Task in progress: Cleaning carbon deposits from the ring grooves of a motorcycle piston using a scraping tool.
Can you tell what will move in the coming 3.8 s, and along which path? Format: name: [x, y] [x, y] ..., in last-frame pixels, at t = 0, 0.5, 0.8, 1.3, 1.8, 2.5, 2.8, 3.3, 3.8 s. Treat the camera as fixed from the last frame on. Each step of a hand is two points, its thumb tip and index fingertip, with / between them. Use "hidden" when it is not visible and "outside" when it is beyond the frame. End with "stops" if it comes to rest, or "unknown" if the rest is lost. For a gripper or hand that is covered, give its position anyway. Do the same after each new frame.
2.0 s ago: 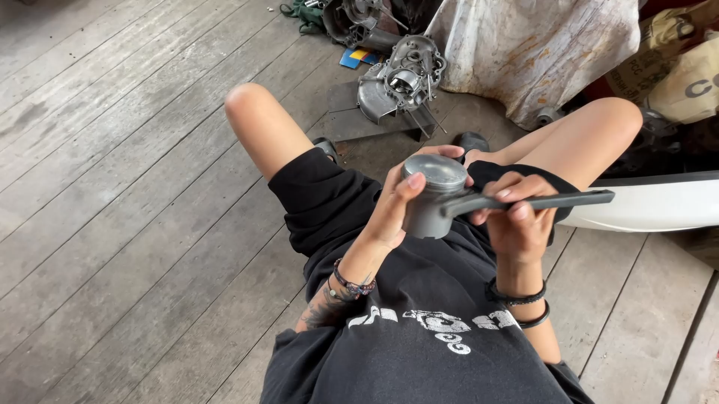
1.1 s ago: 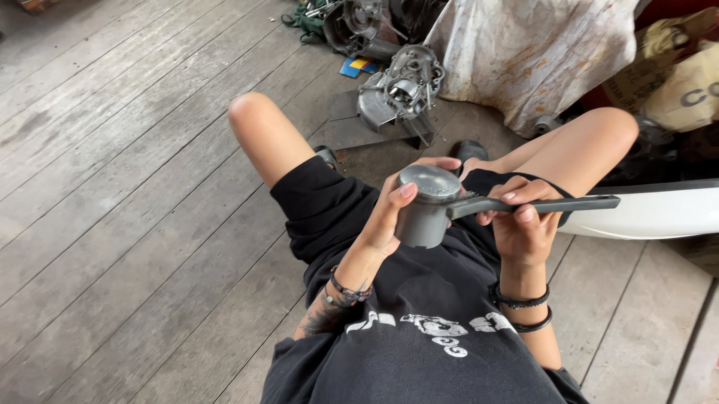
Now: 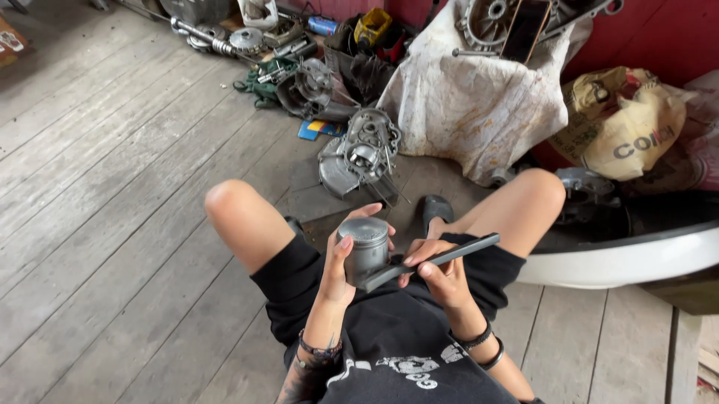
silver metal piston: [364, 251] [364, 219] [362, 217] [356, 219] [362, 222] [364, 222] stops
dark gray long-handled wire brush: [430, 261] [443, 204] [436, 213] [424, 215] [419, 236] [421, 234] [420, 228] [425, 223] [438, 211]
left hand: [347, 237]/[379, 206] [354, 207]/[375, 180] [349, 203]/[372, 177] [339, 205]/[364, 181] [342, 203]/[371, 185] [349, 203]/[371, 188] [347, 201]/[374, 187] [351, 203]/[370, 188] [355, 203]/[376, 191]
right hand: [421, 267]/[408, 263] [436, 204]/[426, 206] [429, 214]/[420, 214] [417, 217]/[406, 218] [407, 238]/[394, 242] [409, 237]/[397, 240] [411, 230]/[397, 234] [418, 225]/[405, 225] [428, 210]/[417, 212]

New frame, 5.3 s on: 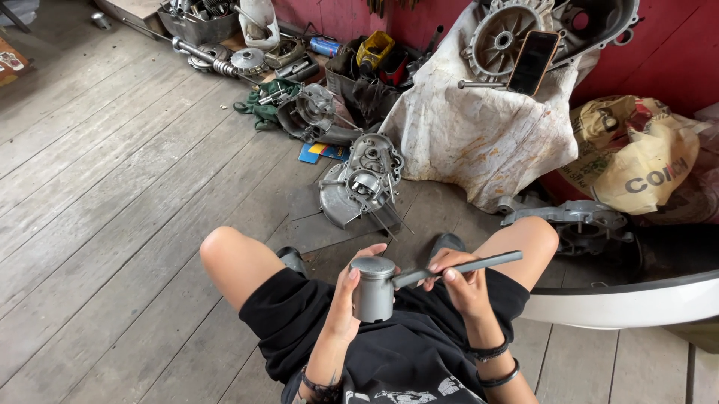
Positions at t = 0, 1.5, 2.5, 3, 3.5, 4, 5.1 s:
silver metal piston: [373, 288] [378, 273] [378, 247] [380, 237] stops
dark gray long-handled wire brush: [457, 268] [469, 285] [448, 285] [446, 275] [445, 278] [441, 276] [433, 283]
left hand: [359, 268]/[386, 248] [371, 275]/[376, 235] [355, 246]/[365, 206] [373, 245]/[360, 199] [372, 249]/[361, 203] [375, 252]/[361, 204] [383, 257]/[363, 209]
right hand: [445, 270]/[432, 269] [475, 276]/[454, 258] [434, 282]/[425, 273] [441, 273]/[435, 263] [440, 276]/[433, 268] [438, 274]/[431, 266] [427, 280]/[421, 272]

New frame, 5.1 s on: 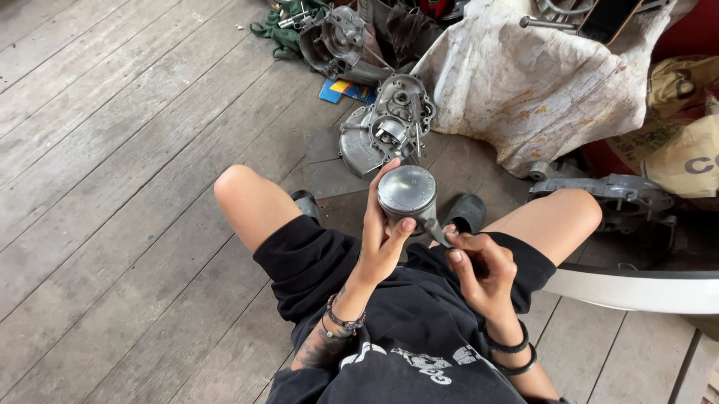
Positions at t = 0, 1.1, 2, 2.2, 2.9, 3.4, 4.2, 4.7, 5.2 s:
silver metal piston: [409, 200] [408, 210] [404, 208] [402, 207] [396, 200] [392, 202] [397, 204] [413, 212] [411, 211]
dark gray long-handled wire brush: [461, 250] [470, 244] [462, 254] [461, 254] [460, 254] [459, 251] [469, 232] stops
left hand: [414, 219]/[396, 162] [403, 222]/[399, 173] [407, 221]/[390, 171] [406, 221]/[386, 171] [397, 217]/[375, 171] [388, 219]/[370, 172] [390, 217]/[378, 171] [416, 227]/[400, 176] [417, 227]/[401, 175]
right hand: [454, 246]/[449, 236] [467, 243]/[461, 234] [454, 251]/[450, 242] [454, 251]/[448, 243] [455, 251]/[447, 242] [455, 248]/[448, 240] [459, 241]/[458, 235] [447, 252]/[458, 249] [445, 249]/[456, 246]

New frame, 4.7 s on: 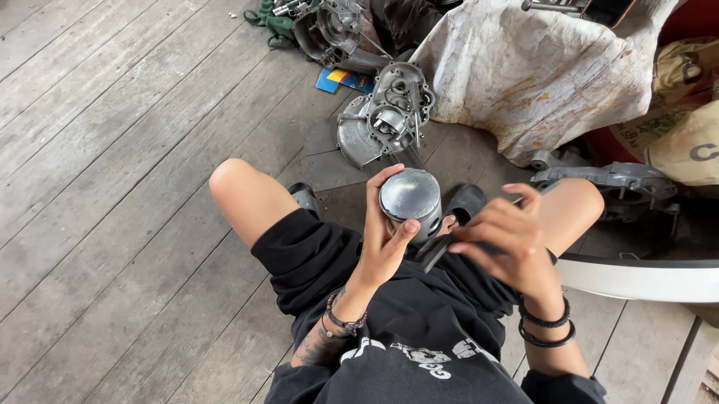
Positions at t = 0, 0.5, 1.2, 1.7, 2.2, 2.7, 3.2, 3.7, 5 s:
dark gray long-handled wire brush: [472, 231] [471, 229] [480, 220] [481, 219] [484, 214] [484, 209] [481, 212] stops
right hand: [446, 244]/[457, 241] [445, 241]/[455, 238] [454, 236]/[466, 232] [456, 234]/[468, 229] [460, 227]/[472, 225] [462, 220]/[475, 219] [458, 223]/[469, 221] [452, 234]/[464, 231] [450, 231]/[462, 230]

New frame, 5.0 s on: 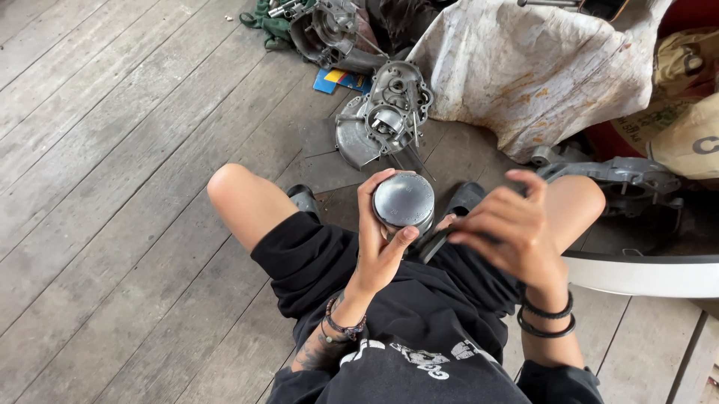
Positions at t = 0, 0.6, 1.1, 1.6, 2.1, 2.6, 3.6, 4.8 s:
silver metal piston: [403, 206] [402, 205] [393, 204] [391, 203] [390, 202] [387, 200] [391, 200] [404, 207]
dark gray long-handled wire brush: [476, 219] [474, 217] [513, 206] [462, 238] [457, 247] [464, 234] [459, 237] [467, 225]
left hand: [414, 226]/[391, 171] [415, 224]/[390, 170] [386, 219]/[379, 166] [383, 218]/[372, 169] [382, 216]/[370, 169] [380, 215]/[366, 168] [380, 214]/[370, 168] [400, 216]/[392, 169]
right hand: [448, 234]/[460, 233] [448, 229]/[462, 228] [494, 200]/[496, 193] [445, 237]/[455, 234] [435, 246]/[448, 246] [444, 235]/[455, 237] [441, 235]/[452, 237] [448, 220]/[454, 222]

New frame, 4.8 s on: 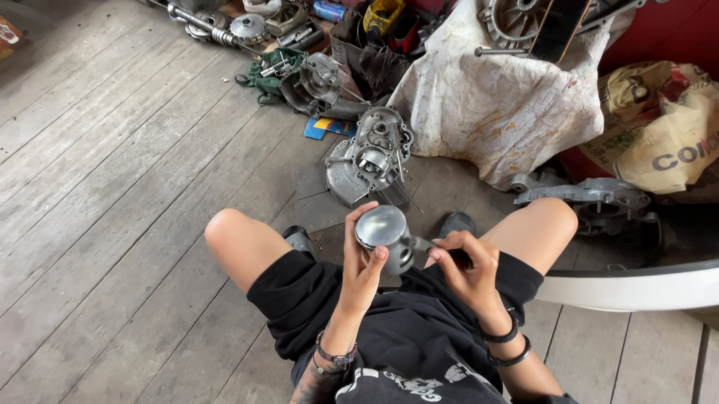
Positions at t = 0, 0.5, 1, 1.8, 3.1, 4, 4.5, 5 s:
silver metal piston: [385, 238] [386, 244] [388, 251] [376, 255] [374, 253] [376, 255] [374, 224] [351, 120]
dark gray long-handled wire brush: [447, 251] [446, 262] [453, 260] [440, 272] [435, 283] [433, 284] [433, 215] [409, 117]
left hand: [381, 246]/[373, 205] [379, 248]/[382, 207] [374, 251]/[388, 210] [345, 234]/[379, 214] [348, 230]/[372, 216] [348, 223]/[390, 215] [361, 211]/[369, 187] [347, 107]/[346, 81]
right hand: [429, 248]/[435, 250] [423, 260]/[437, 260] [428, 259]/[439, 259] [414, 272]/[429, 274] [416, 286]/[432, 288] [414, 287]/[430, 289] [418, 222]/[429, 215] [391, 136]/[398, 124]

